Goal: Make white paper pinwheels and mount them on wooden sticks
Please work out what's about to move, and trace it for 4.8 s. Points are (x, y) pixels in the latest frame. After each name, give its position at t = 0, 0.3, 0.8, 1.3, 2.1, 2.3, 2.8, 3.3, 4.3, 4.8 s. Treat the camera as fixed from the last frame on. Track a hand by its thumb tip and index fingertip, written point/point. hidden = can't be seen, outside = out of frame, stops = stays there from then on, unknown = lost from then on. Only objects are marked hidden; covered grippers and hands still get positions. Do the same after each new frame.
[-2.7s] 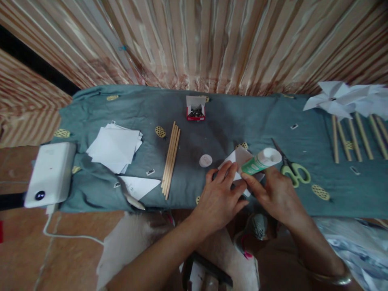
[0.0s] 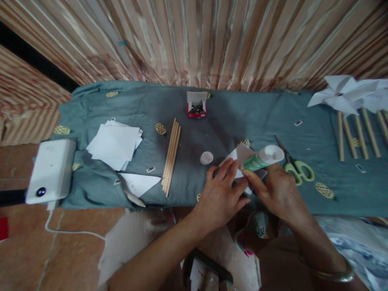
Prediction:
green and white glue stick: (261, 160) (260, 161) (262, 163) (265, 162) (262, 158) (261, 158) (259, 160) (262, 162) (312, 167) (287, 171)
white glue stick cap: (207, 158) (207, 158) (207, 158) (207, 158) (207, 158) (207, 158) (207, 158) (207, 158) (216, 163) (223, 167)
white paper square with diagonal slits: (241, 166) (241, 167) (242, 166) (241, 167) (241, 164) (241, 165) (241, 165) (241, 166) (260, 184) (260, 184)
left hand: (248, 200)/(248, 181) (249, 201)/(247, 182) (248, 200)/(248, 182) (248, 200)/(249, 181) (248, 200)/(249, 181) (248, 200)/(248, 181) (248, 200)/(248, 181) (248, 199)/(248, 180) (214, 166)/(216, 148) (231, 179)/(224, 159)
right hand: (245, 170)/(251, 167) (246, 172)/(250, 169) (248, 174)/(251, 169) (249, 173)/(253, 168) (248, 168)/(255, 170) (247, 169)/(253, 168) (245, 171)/(250, 168) (250, 174)/(254, 173) (302, 168)/(290, 167) (296, 176)/(283, 170)

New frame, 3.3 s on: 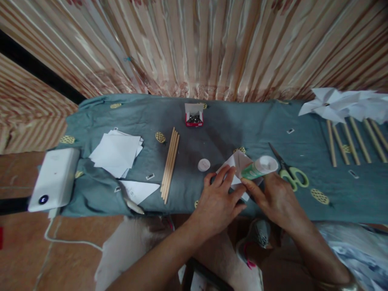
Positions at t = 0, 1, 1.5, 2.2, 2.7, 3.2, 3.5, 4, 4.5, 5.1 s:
green and white glue stick: (257, 169) (299, 172) (276, 175) (260, 173) (260, 175) (256, 177) (253, 179) (248, 180) (210, 159) (202, 159)
white glue stick cap: (204, 165) (213, 170) (219, 174) (224, 176) (223, 177) (222, 178) (223, 181) (220, 183) (189, 170) (184, 168)
white paper square with diagonal slits: (237, 173) (253, 190) (253, 190) (253, 190) (253, 190) (253, 190) (253, 190) (253, 190) (253, 190) (254, 181)
left hand: (245, 206)/(245, 187) (211, 173)/(213, 156) (226, 186)/(220, 166) (233, 190)/(225, 169) (231, 191)/(224, 170) (231, 193)/(225, 171) (231, 194)/(225, 174) (227, 197)/(223, 178) (203, 173)/(200, 163) (235, 194)/(241, 187)
right hand: (245, 181)/(250, 179) (293, 175)/(283, 174) (287, 183)/(276, 176) (273, 180)/(262, 176) (269, 182)/(259, 179) (266, 186)/(255, 181) (258, 186)/(249, 182) (252, 187)/(245, 182) (256, 189)/(252, 181) (263, 202)/(251, 185)

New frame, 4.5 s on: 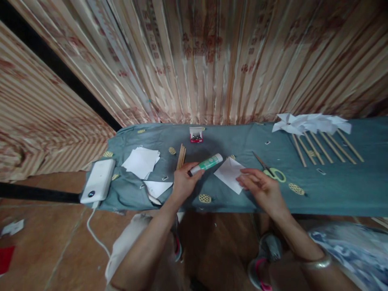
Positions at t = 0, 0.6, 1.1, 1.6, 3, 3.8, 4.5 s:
white paper square with diagonal slits: (232, 174) (238, 172) (237, 169) (239, 179) stops
left hand: (204, 171)/(202, 165) (229, 188)/(233, 182) (232, 185)/(233, 183) (235, 197)/(237, 197) (236, 195)/(240, 193) stops
right hand: (239, 177)/(238, 174) (250, 192)/(240, 179) (245, 193)/(240, 180) (247, 204)/(244, 196) (240, 189)/(240, 192) (241, 189)/(241, 192) (245, 192)/(236, 186)

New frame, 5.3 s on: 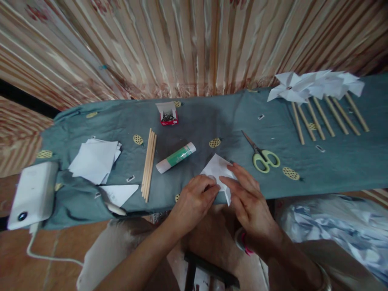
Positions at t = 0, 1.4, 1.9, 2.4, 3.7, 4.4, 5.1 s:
left hand: (217, 192)/(222, 189) (215, 199)/(216, 197) (217, 202)/(222, 194) (217, 202)/(223, 196) (217, 200)/(223, 195) (217, 198)/(221, 193) (207, 189)/(213, 185)
right hand: (234, 191)/(222, 178) (233, 198)/(226, 189) (227, 190)/(222, 191) (225, 188)/(222, 189) (227, 190)/(217, 184) (224, 192)/(214, 184) (239, 182)/(230, 165)

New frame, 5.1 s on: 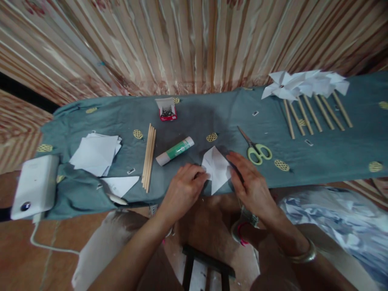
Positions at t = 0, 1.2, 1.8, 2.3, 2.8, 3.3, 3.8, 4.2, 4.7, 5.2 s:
left hand: (205, 180)/(210, 177) (208, 191)/(209, 191) (212, 197)/(217, 188) (212, 196)/(218, 191) (212, 196)/(217, 190) (214, 196)/(217, 192) stops
right hand: (234, 172)/(225, 158) (230, 189)/(223, 181) (221, 182)/(219, 183) (218, 181)/(217, 178) (219, 182)/(219, 184) (219, 182)/(218, 185) (218, 182)/(217, 184) (219, 182)/(216, 183) (220, 184)/(209, 178) (221, 184)/(210, 179)

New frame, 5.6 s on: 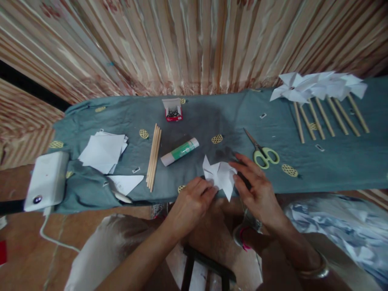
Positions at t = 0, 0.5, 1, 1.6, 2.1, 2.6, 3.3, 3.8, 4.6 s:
left hand: (214, 195)/(218, 191) (206, 182)/(210, 180) (216, 193)/(217, 190) (212, 194)/(214, 192) (216, 199)/(220, 192) (218, 200)/(222, 195) (218, 198)/(224, 192) stops
right hand: (236, 178)/(227, 166) (234, 178)/(230, 170) (235, 180)/(227, 176) (235, 190)/(229, 184) (226, 185)/(224, 185) (226, 183)/(223, 185) (228, 183)/(224, 185) (228, 183)/(223, 185) (227, 185)/(219, 180)

